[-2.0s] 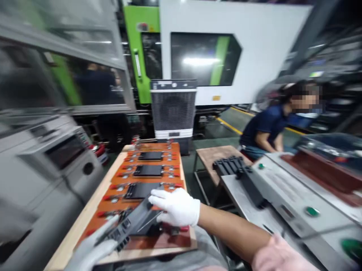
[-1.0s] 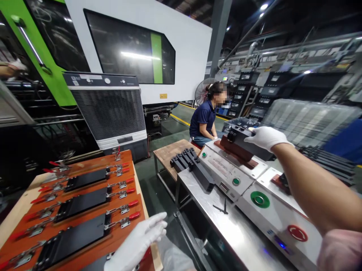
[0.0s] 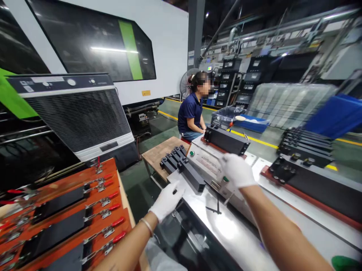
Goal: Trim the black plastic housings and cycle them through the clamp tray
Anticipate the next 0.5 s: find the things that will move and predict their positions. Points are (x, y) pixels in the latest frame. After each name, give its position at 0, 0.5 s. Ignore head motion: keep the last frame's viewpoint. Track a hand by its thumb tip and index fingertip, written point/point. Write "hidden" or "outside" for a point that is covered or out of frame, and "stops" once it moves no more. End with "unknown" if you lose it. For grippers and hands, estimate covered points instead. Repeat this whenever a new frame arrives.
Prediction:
right hand: (222, 156)/(221, 160) (228, 179)/(226, 182)

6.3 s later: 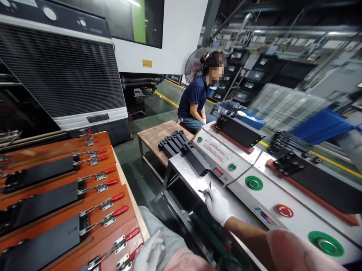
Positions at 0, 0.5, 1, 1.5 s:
right hand: (207, 195)/(203, 192) (208, 195)/(205, 190) (208, 193)/(206, 188) (226, 185)/(225, 181)

